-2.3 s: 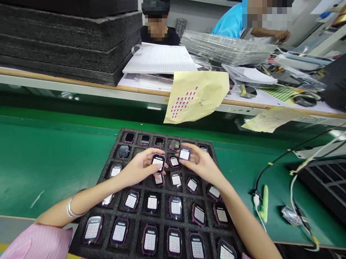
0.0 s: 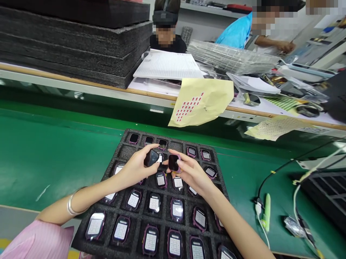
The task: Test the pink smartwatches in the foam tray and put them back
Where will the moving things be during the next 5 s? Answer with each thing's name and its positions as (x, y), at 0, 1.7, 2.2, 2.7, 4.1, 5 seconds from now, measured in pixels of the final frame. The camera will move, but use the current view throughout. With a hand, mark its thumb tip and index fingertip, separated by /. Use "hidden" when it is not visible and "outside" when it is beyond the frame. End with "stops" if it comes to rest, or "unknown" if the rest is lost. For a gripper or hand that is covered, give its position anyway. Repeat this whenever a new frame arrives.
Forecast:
dark smartwatch: (152, 158) (153, 157) (154, 164) (157, 159) (153, 169) (155, 171)
pink smartwatch: (174, 163) hidden (181, 170) (175, 167) (174, 169) (174, 175)
left hand: (158, 163)/(160, 146) (161, 165)/(164, 147) (159, 169)/(165, 156) (161, 162)/(164, 152) (158, 175)/(163, 164) (158, 176)/(164, 167)

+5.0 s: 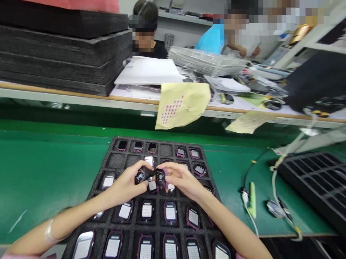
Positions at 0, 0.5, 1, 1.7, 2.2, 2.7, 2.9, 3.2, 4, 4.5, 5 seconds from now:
dark smartwatch: (143, 176) (142, 175) (141, 175) (141, 171) (143, 167) (144, 166) (145, 167) (146, 169) (143, 169) (133, 161) (135, 163)
pink smartwatch: (161, 177) (173, 182) (171, 181) (166, 173) (164, 171) (166, 169) (166, 170) (167, 171) (166, 155) (164, 148) (164, 146)
right hand: (164, 178)/(156, 167) (176, 187)/(162, 168) (174, 182)/(162, 168) (170, 172)/(161, 163) (169, 168)/(158, 156) (167, 173)/(161, 155) (166, 172)/(160, 157) (165, 169)/(160, 159) (162, 163)/(159, 144) (164, 153)/(163, 141) (164, 149)/(161, 147)

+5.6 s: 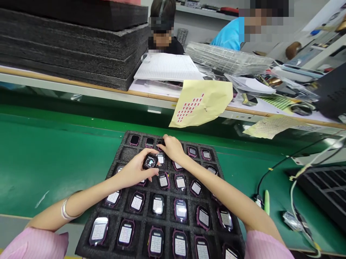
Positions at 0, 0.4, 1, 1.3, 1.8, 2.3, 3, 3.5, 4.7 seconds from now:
dark smartwatch: (150, 162) (148, 163) (149, 165) (151, 168) (150, 171) (151, 170) (150, 170) (153, 165) (153, 163)
pink smartwatch: (161, 142) (173, 151) (176, 167) (174, 172) (176, 172) (175, 172) (175, 173) (174, 166) (173, 163)
left hand: (159, 170)/(159, 154) (156, 169)/(156, 157) (157, 169)/(157, 158) (159, 173)/(160, 161) (156, 176)/(160, 166) (158, 176)/(161, 162) (156, 176)/(162, 164) (159, 172)/(162, 155) (157, 169)/(162, 153)
right hand: (158, 145)/(160, 141) (169, 148)/(165, 145) (180, 171)/(174, 158) (181, 176)/(170, 161) (180, 175)/(171, 161) (177, 177)/(169, 161) (177, 180)/(169, 163) (178, 165)/(169, 154) (170, 172)/(168, 149)

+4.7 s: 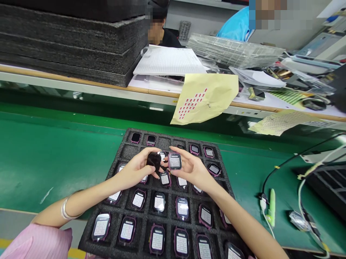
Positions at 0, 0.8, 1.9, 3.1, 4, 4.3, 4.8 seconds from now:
dark smartwatch: (154, 161) (139, 150) (145, 159) (143, 164) (145, 164) (145, 165) (150, 158)
pink smartwatch: (175, 161) hidden (165, 143) stops
pink smartwatch: (151, 140) hidden (167, 158) (179, 167) (173, 168) (174, 173) (170, 166)
left hand: (158, 167)/(163, 151) (145, 155)/(149, 142) (153, 164)/(157, 149) (149, 168)/(151, 161) (150, 169)/(153, 160) (150, 171)/(152, 162) (149, 159)/(157, 147)
right hand: (172, 171)/(169, 146) (145, 139)/(147, 139) (169, 160)/(163, 148) (186, 170)/(176, 153) (178, 170)/(168, 155) (179, 176)/(168, 159) (176, 157)/(165, 153)

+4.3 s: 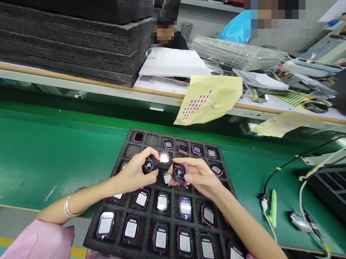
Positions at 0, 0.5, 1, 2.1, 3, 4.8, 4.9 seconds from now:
dark smartwatch: (150, 165) (155, 158) (157, 163) (144, 163) (120, 143) (145, 168) (144, 166)
pink smartwatch: (180, 173) (175, 166) (177, 167) (154, 151) hidden (149, 155) (149, 155)
pink smartwatch: (139, 137) (139, 137) (139, 137) (139, 137) (138, 136) (166, 167) (166, 167)
left hand: (155, 171)/(157, 162) (154, 159)/(161, 147) (157, 166)/(165, 155) (150, 160)/(152, 155) (125, 141)/(124, 136) (149, 171)/(150, 164) (148, 171)/(149, 163)
right hand: (185, 176)/(173, 160) (180, 158)/(169, 154) (178, 165)/(170, 154) (151, 159)/(147, 147) (132, 138)/(134, 136) (168, 172)/(163, 159) (169, 172)/(163, 159)

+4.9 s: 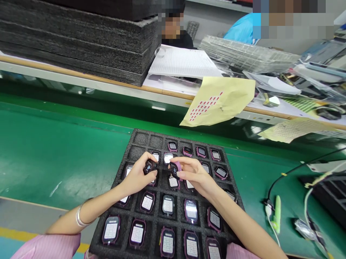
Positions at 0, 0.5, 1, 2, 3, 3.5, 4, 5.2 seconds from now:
right hand: (177, 175)/(170, 160) (175, 174)/(170, 161) (180, 176)/(174, 162) (174, 166)/(167, 155) (177, 161)/(167, 158) (175, 162)/(166, 158) (174, 163)/(166, 158) (172, 164)/(164, 159)

